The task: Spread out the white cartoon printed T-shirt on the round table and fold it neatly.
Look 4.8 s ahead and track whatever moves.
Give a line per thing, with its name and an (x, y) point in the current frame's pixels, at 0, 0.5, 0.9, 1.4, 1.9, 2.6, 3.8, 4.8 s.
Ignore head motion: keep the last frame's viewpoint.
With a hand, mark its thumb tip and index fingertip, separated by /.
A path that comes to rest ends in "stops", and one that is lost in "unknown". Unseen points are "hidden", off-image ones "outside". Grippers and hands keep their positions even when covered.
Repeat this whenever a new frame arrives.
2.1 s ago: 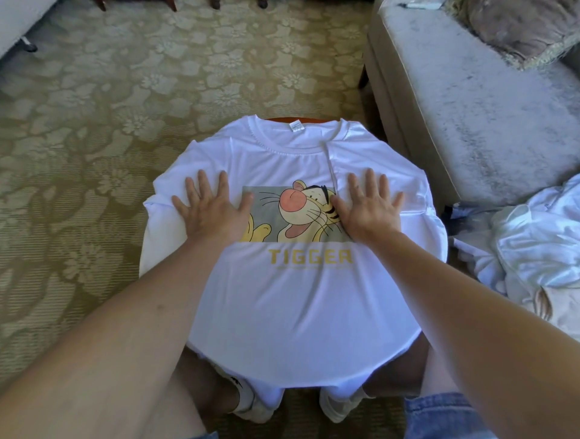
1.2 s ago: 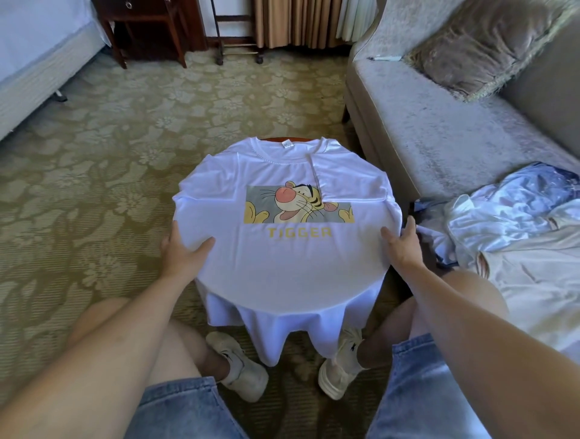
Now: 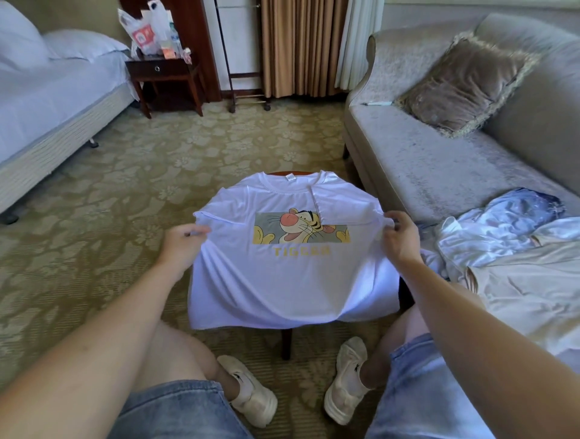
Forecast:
white Tigger print T-shirt: (294, 251) (294, 249) (297, 239) (293, 240) (296, 233) (308, 267) (293, 222) (297, 236)
left hand: (203, 237)/(210, 227) (223, 181)/(216, 166) (227, 227)/(205, 207) (193, 260)/(182, 242) (215, 235)/(218, 213) (184, 214)/(191, 216) (200, 156)/(192, 162) (267, 232)/(247, 218)
right hand: (391, 229)/(384, 217) (367, 173)/(356, 167) (360, 215)/(376, 206) (397, 256)/(402, 241) (386, 241)/(385, 224) (447, 196)/(438, 205) (375, 150)/(383, 147) (311, 233)/(324, 216)

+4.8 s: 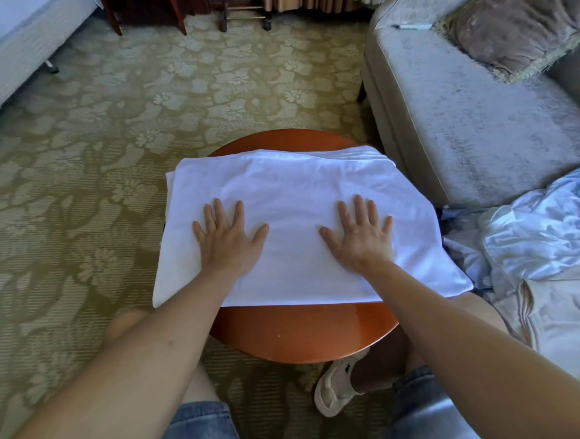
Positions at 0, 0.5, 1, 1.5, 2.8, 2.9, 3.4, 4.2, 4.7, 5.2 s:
white Tigger print T-shirt: (304, 228) (296, 238) (298, 236) (292, 234) (290, 231) (285, 233) (262, 238) (321, 224) (305, 226) (305, 215)
left hand: (263, 223)/(237, 200) (263, 235)/(240, 208) (256, 227)/(236, 198) (249, 225)/(231, 203) (183, 226)/(186, 213) (182, 232)/(176, 208) (164, 197)/(172, 164) (323, 239)/(312, 212) (299, 250)/(284, 217) (305, 242)/(287, 204)
right hand: (323, 227)/(342, 200) (334, 219)/(352, 198) (350, 165)/(369, 152) (298, 224)/(316, 198) (294, 231)/(308, 200) (289, 232)/(302, 200) (271, 229)/(282, 201) (373, 234)/(384, 215) (320, 251)/(316, 246) (328, 214)/(334, 190)

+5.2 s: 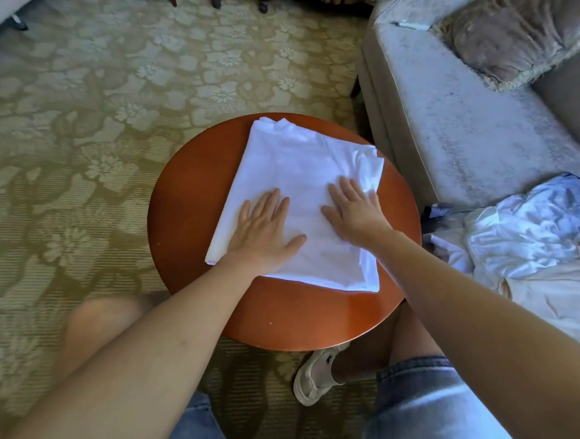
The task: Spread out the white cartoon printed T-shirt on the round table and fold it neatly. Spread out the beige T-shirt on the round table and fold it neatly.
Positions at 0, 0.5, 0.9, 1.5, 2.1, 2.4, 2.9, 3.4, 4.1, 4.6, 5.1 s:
white Tigger print T-shirt: (302, 204) (302, 216) (289, 215) (290, 217) (291, 222) (287, 222) (286, 233) (351, 217) outside outside outside
left hand: (301, 230)/(285, 191) (252, 204)/(222, 160) (258, 225)/(228, 200) (260, 225)/(232, 200) (233, 194)/(190, 172) (224, 196)/(200, 161) (221, 211)/(216, 186) (305, 198)/(299, 134) outside outside (575, 305)/(555, 282)
right hand: (326, 204)/(332, 180) (302, 246)/(326, 244) (355, 229)/(372, 215) (362, 205)/(390, 177) (370, 203)/(391, 185) (367, 205)/(386, 174) (379, 227)/(367, 210) (495, 252)/(500, 206) unknown

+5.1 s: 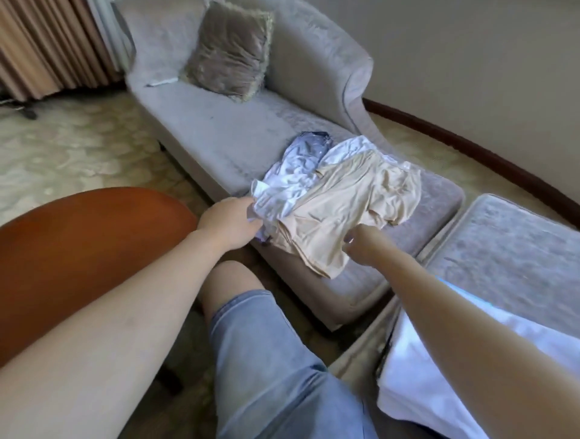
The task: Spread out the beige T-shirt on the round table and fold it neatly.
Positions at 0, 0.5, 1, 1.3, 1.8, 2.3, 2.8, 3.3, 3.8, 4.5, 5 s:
beige T-shirt: (349, 204) (351, 196) (352, 197) (357, 191) (331, 174) (140, 122) outside outside outside outside outside
left hand: (263, 216)/(255, 210) (273, 223)/(268, 223) (294, 226)/(286, 211) (322, 220)/(322, 215) (316, 188)/(315, 189) outside outside outside outside outside outside
right hand: (347, 244)/(349, 245) (293, 235)/(306, 234) (303, 225)/(307, 232) (319, 207)/(321, 212) (315, 127)/(313, 130) outside outside (33, 152)/(28, 157) outside outside outside

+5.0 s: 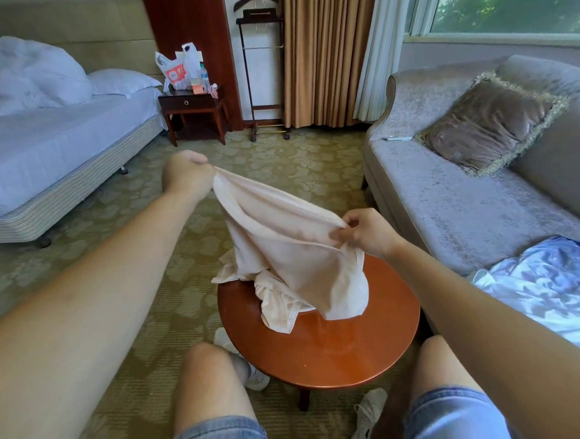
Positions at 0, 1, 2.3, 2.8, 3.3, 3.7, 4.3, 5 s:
beige T-shirt: (295, 253) (296, 261) hidden (345, 247) (330, 47) (334, 226) (321, 309) (316, 302)
left hand: (205, 174)/(209, 161) (274, 195)/(283, 196) unknown
right hand: (331, 237)/(339, 238) (364, 271)/(353, 274) unknown

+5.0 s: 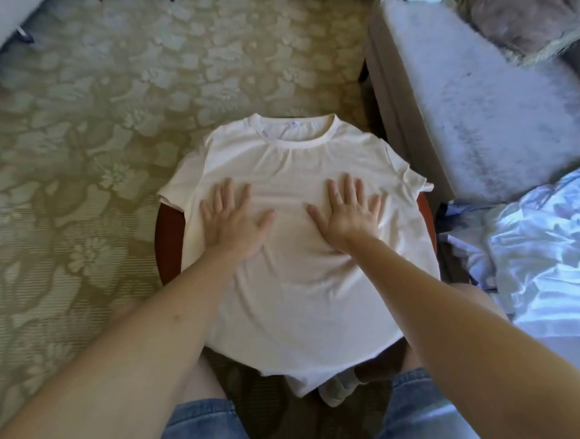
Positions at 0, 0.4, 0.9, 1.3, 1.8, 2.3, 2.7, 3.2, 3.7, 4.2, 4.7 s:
beige T-shirt: (299, 244) (308, 249) (314, 258) (304, 261) (318, 261) (327, 255) stops
left hand: (271, 209)/(248, 182) (289, 227)/(260, 193) (299, 255)/(267, 219) (246, 240)/(218, 211) (235, 228)/(211, 206) (180, 200)/(176, 212) (176, 207)/(174, 208) (164, 210)/(160, 202) (193, 198)/(201, 199) (175, 188)/(184, 201) (184, 217)/(185, 207)
right hand: (311, 204)/(333, 178) (325, 220)/(347, 190) (338, 247)/(362, 214) (339, 244)/(362, 214) (270, 209)/(291, 181) (275, 206)/(298, 179) stops

